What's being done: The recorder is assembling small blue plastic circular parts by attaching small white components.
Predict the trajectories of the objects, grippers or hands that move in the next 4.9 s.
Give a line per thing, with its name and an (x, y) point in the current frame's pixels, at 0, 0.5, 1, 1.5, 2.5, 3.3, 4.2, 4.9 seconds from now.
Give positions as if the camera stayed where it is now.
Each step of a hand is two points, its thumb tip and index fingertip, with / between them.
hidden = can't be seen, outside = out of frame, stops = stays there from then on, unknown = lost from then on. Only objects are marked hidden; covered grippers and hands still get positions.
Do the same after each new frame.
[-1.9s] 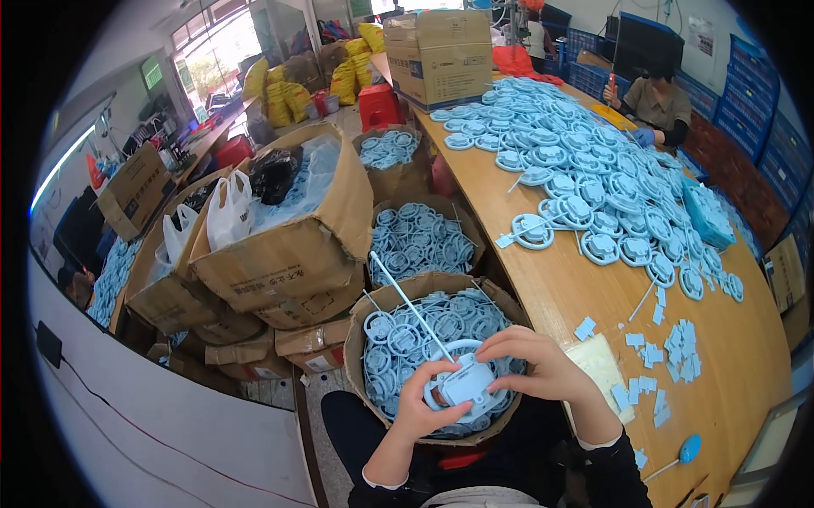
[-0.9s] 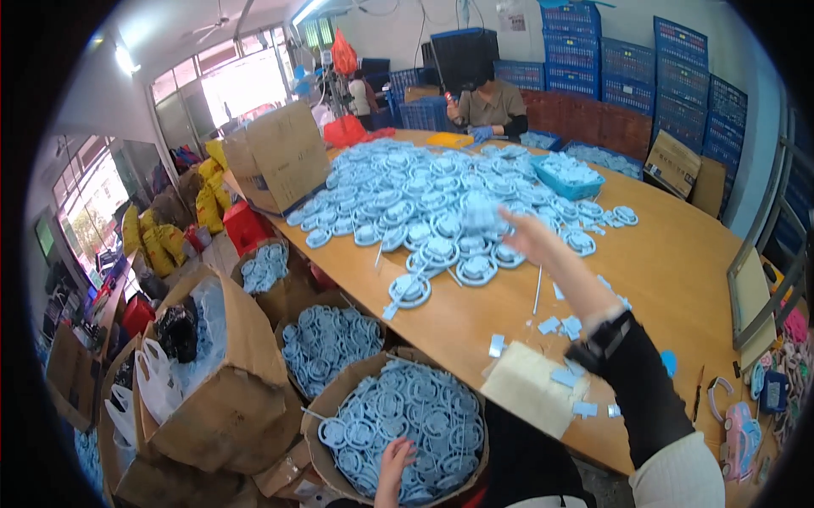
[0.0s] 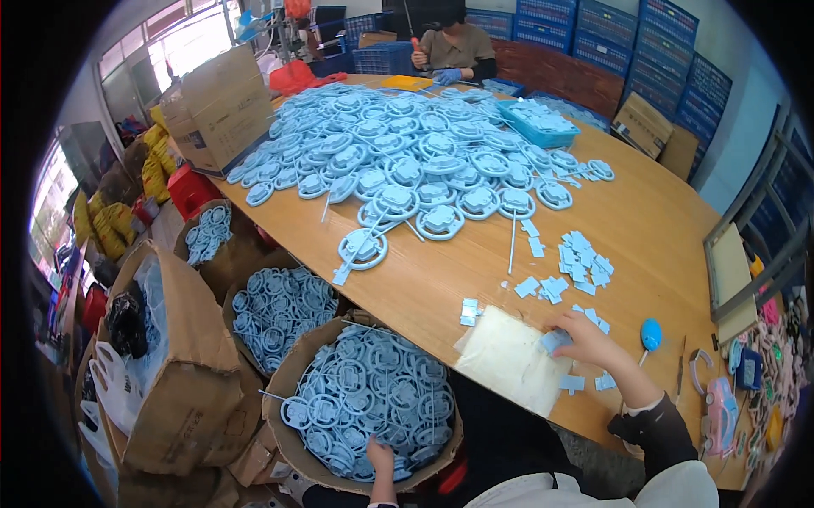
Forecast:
blue plastic ring with stick: hidden (365, 449) (377, 489) (392, 443) (347, 442) (364, 438) hidden hidden
small blue cover plate: (553, 340) (539, 340) (386, 460) (399, 444) (358, 446) (363, 443) hidden hidden
left hand: (391, 444)/(381, 435) (334, 437)/(320, 422) (324, 461)/(299, 436) (389, 450)/(365, 424) (392, 453)/(342, 443) (382, 456)/(348, 443) (386, 455)/(370, 448) (409, 420)/(390, 423)
right hand: (560, 355)/(554, 328) (536, 357)/(540, 346) (418, 492)/(410, 484) (393, 442)/(391, 433) (368, 437)/(360, 424) (367, 435)/(362, 405) (491, 271)/(493, 231) (581, 348)/(575, 329)

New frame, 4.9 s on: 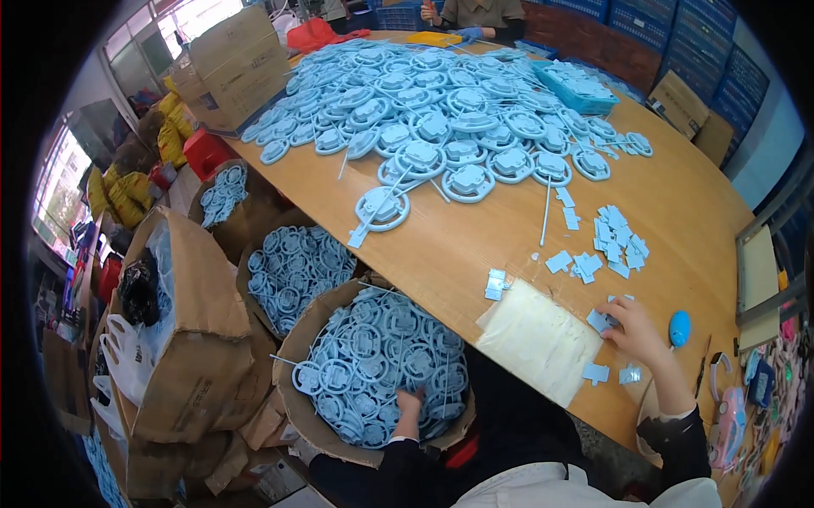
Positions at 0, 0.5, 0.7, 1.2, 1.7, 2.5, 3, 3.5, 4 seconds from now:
blue plastic ring with stick: hidden hidden (408, 407) (365, 410) (372, 429) (378, 446) (369, 466) (371, 470) (374, 475)
small blue cover plate: (598, 321) (582, 304) (535, 317) (401, 399) (386, 435) (397, 440) (376, 456) (379, 466) (381, 470)
left hand: (420, 388)/(400, 390) (402, 406)/(392, 406) (387, 418)/(379, 413) (350, 427)/(339, 419) (333, 427)/(359, 386) (350, 462)/(351, 405) (385, 488)/(333, 461) (395, 496)/(339, 474) (398, 497)/(342, 475)
right hand: (608, 334)/(604, 313) (585, 317)/(593, 310) (541, 326)/(546, 317) (412, 399)/(421, 387) (410, 446)/(413, 431) (406, 422)/(392, 414) (398, 447)/(389, 430) (397, 457)/(393, 445) (398, 454)/(394, 449)

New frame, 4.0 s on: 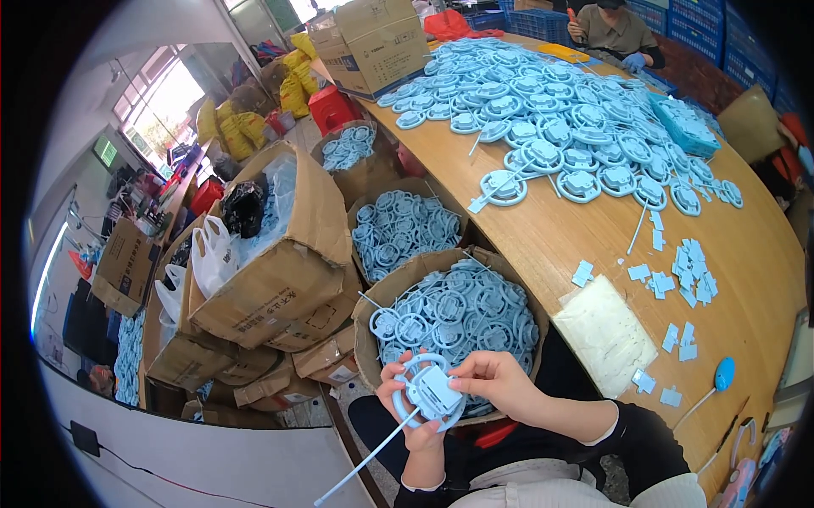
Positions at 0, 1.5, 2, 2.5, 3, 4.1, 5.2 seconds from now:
blue plastic ring with stick: (429, 392) (442, 379) (453, 343) (448, 353) (458, 354) (499, 324) hidden
small blue cover plate: (439, 387) (443, 376) (445, 365) (446, 354) (455, 355) (496, 326) hidden
left hand: (439, 421)/(401, 383) (443, 399)/(425, 345) (467, 379)/(457, 337) (463, 369)/(437, 342) (467, 374)/(440, 343) (427, 373)/(430, 368) (441, 388)/(436, 385)
right hand: (455, 384)/(453, 380) (452, 396)/(454, 363) (447, 378)/(438, 350) (452, 363)/(460, 343) (459, 354)/(465, 349) (497, 306)/(496, 301) (677, 373)/(694, 346)

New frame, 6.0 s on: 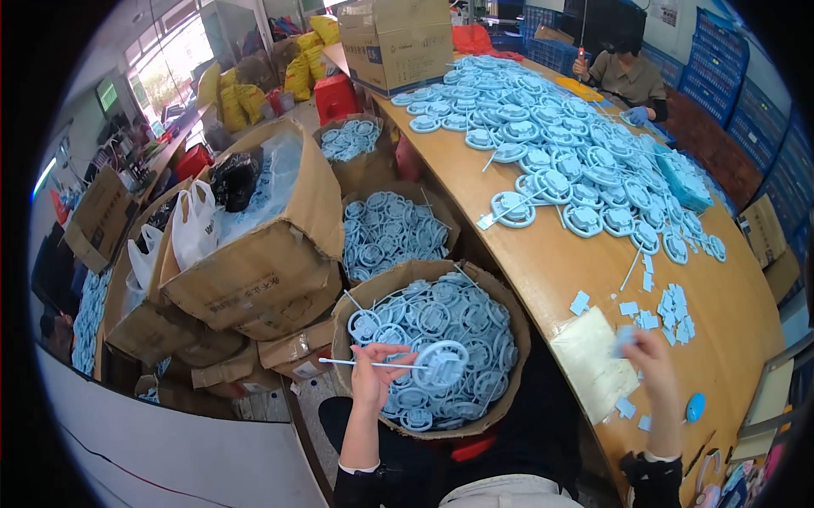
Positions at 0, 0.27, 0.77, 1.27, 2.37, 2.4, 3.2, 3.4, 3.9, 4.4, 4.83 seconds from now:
blue plastic ring with stick: (440, 366) (461, 397) (457, 372) (454, 361) (436, 366) (437, 365) (435, 370) (448, 375) (451, 373) (471, 362) (476, 381)
small blue cover plate: (625, 339) (468, 395) (463, 353) (463, 370) (447, 367) (447, 367) (437, 374) (449, 378) (451, 374) (470, 364) (475, 382)
left hand: (355, 344)/(393, 351) (378, 341)/(420, 356) (447, 382)/(439, 368) (460, 389)/(434, 354) (462, 391)/(426, 362) (461, 391)/(424, 363) (451, 393)/(421, 367) (451, 398)/(429, 370) (448, 387)/(433, 368) (471, 375)/(455, 357) (457, 386)/(450, 363)
right hand: (621, 356)/(621, 346) (479, 406)/(473, 394) (470, 361)/(468, 354) (479, 372)/(472, 367) (473, 377)/(463, 370) (473, 379)/(463, 370) (468, 378)/(459, 357) (464, 382)/(458, 338) (457, 377)/(458, 355) (475, 368)/(485, 346) (477, 386)/(492, 372)

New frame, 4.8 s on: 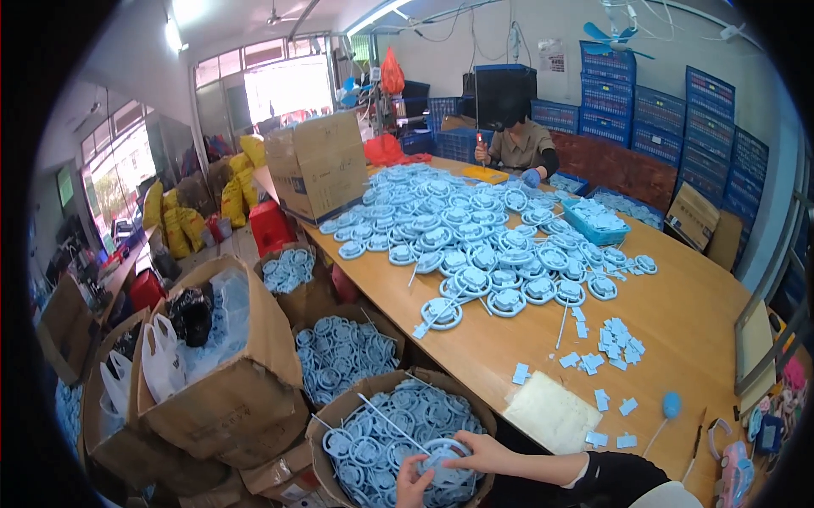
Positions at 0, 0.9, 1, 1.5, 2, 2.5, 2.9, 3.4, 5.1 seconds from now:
blue plastic ring with stick: hidden hidden hidden hidden hidden hidden (413, 494) (400, 472) (395, 472)
small blue cover plate: (628, 406) (628, 406) (628, 406) (615, 405) (566, 401) (390, 474) (400, 469) (401, 458) (400, 468)
left hand: (430, 471)/(418, 455) (415, 425)/(419, 425) (409, 426)/(413, 426) (374, 461)/(374, 459) (348, 473)/(359, 477) (358, 455)/(372, 460) (387, 464)/(387, 457) (393, 474)/(374, 460) (410, 486)/(380, 472)
right hand: (445, 465)/(456, 452) (610, 389)/(615, 364) (628, 411)/(639, 384) (611, 418)/(613, 401) (555, 418)/(557, 410) (405, 495)/(407, 488) (401, 476)/(404, 477) (419, 459)/(405, 453) (418, 475)/(417, 469)

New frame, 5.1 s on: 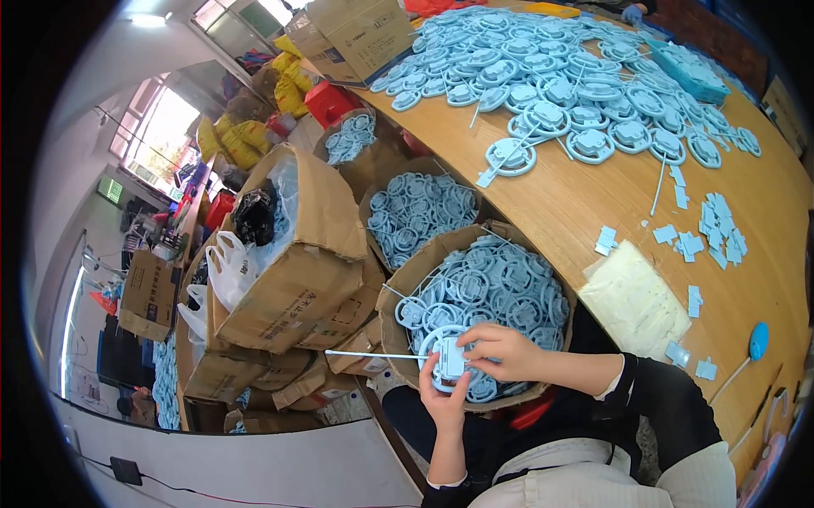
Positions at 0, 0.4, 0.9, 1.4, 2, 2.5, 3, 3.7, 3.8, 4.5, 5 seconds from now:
blue plastic ring with stick: (450, 358) (449, 361) (460, 361) (528, 324) hidden hidden hidden hidden hidden hidden hidden
blue plastic ring with stick: hidden hidden hidden hidden hidden hidden hidden (465, 338) (468, 340) (483, 352) (478, 377)
small blue cover plate: (452, 358) (448, 361) (460, 362) (526, 326) hidden hidden hidden hidden hidden hidden hidden
small blue cover plate: (694, 301) (694, 301) (694, 301) (694, 301) (694, 301) (694, 301) (694, 301) (688, 299) (688, 297) (500, 361) (470, 382)
left hand: (467, 374)/(437, 356) (462, 376)/(435, 359) (464, 379)/(445, 360) (449, 357)/(452, 345) (453, 346)/(450, 337) (457, 321)/(455, 312) (460, 305)/(458, 294) (460, 348)/(484, 319) (464, 352)/(486, 322) (472, 354)/(508, 328) (449, 378)/(484, 349)
right hand: (475, 364)/(473, 358) (471, 364)/(466, 357) (468, 362)/(463, 337) (530, 306)/(522, 309) (638, 232)/(649, 192) (690, 322)/(699, 303) (674, 339)/(691, 303) (677, 313)/(689, 305) (678, 309)/(688, 302) (532, 378)/(533, 366) (490, 356)/(487, 349)

